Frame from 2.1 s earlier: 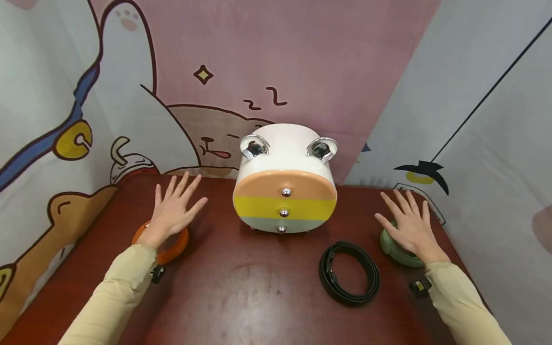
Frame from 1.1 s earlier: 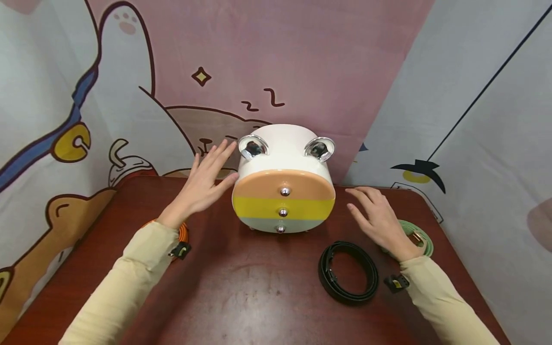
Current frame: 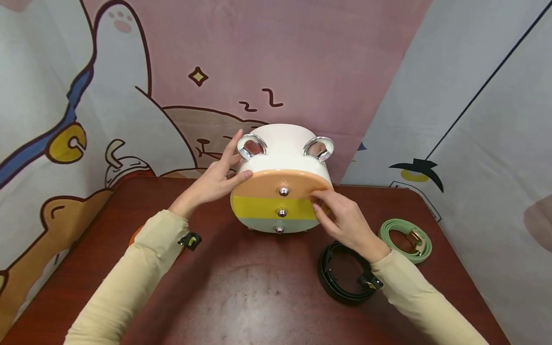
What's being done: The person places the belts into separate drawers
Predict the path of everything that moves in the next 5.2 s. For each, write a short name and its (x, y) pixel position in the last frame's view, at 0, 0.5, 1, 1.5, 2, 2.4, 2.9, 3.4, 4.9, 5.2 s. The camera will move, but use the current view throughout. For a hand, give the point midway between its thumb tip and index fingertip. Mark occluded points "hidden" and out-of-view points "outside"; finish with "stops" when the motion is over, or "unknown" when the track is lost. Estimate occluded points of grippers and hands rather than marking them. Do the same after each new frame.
orange drawer with silver knob: (283, 186) (283, 186) (283, 186) (282, 186) (282, 190) (283, 194) (283, 199) (284, 204) stops
right hand: (317, 201) (290, 196) (287, 193) (287, 195) (288, 204) (288, 210) (288, 217) (291, 225) (293, 234) (299, 234)

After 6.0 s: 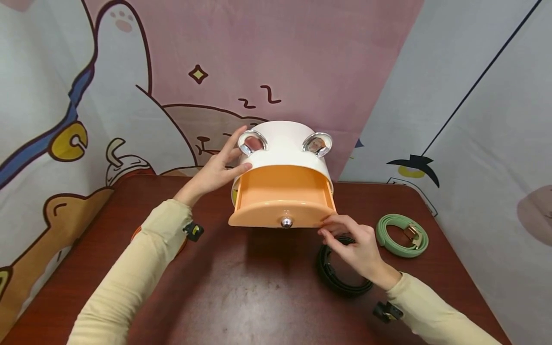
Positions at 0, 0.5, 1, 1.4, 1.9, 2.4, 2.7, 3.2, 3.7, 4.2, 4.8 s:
right hand: (328, 228) (348, 224) (358, 221) (365, 218) (374, 217) (392, 219) (406, 220) (420, 222) (422, 226) (424, 229) (419, 229)

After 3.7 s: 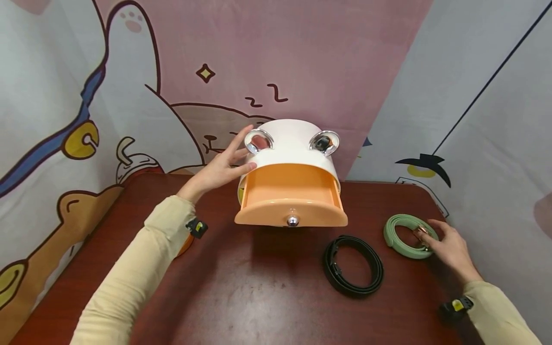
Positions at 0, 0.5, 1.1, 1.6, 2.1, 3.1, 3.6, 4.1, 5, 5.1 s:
coiled green belt: (411, 236) (409, 235) (405, 235) (403, 233) (395, 229) (382, 213) (381, 204) (381, 195) (372, 190) (372, 190)
right hand: (432, 226) (434, 230) (428, 230) (427, 225) (419, 220) (406, 203) (404, 193) (405, 184) (396, 177) (396, 177)

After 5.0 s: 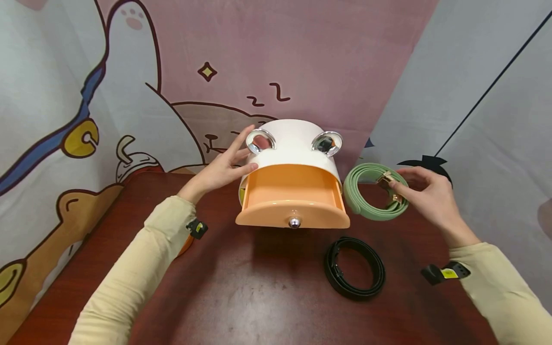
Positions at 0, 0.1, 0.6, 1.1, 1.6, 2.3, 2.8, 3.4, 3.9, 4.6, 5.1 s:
coiled green belt: (376, 192) (376, 191) (374, 188) (363, 185) (354, 180) (341, 177) (326, 175) (313, 176) (306, 178) (303, 183) (304, 184)
right hand: (399, 179) (399, 179) (398, 174) (386, 169) (377, 164) (362, 160) (346, 155) (334, 158) (328, 161) (325, 165) (327, 168)

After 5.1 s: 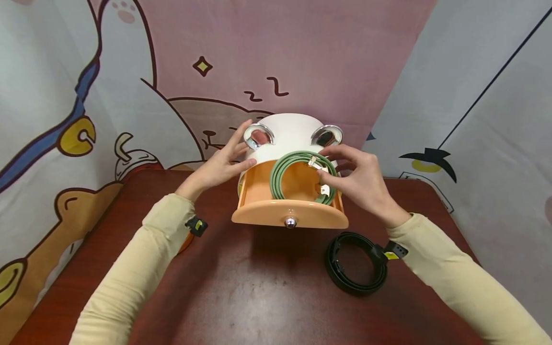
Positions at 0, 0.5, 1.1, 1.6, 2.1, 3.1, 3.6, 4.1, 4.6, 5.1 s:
right hand: (326, 164) (327, 164) (327, 168) (326, 170) (329, 174) (344, 194) (342, 207) (343, 205) (345, 197) (346, 191)

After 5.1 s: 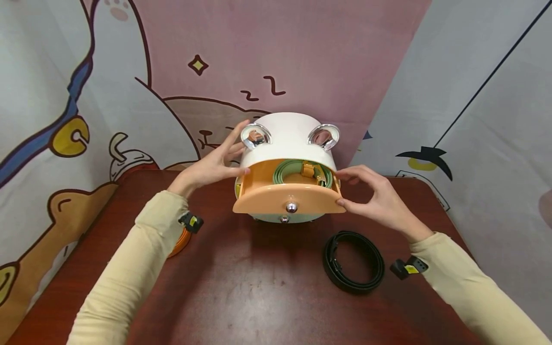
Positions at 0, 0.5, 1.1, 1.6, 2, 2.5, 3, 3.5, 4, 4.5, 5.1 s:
orange drawer with silver knob: (290, 192) (290, 191) (290, 191) (288, 191) (286, 189) (286, 185) (286, 182) (286, 178) stops
right hand: (344, 190) (336, 200) (311, 212) (298, 212) (295, 207) (295, 200) (295, 195) (295, 188) (296, 183) (296, 183) (301, 195)

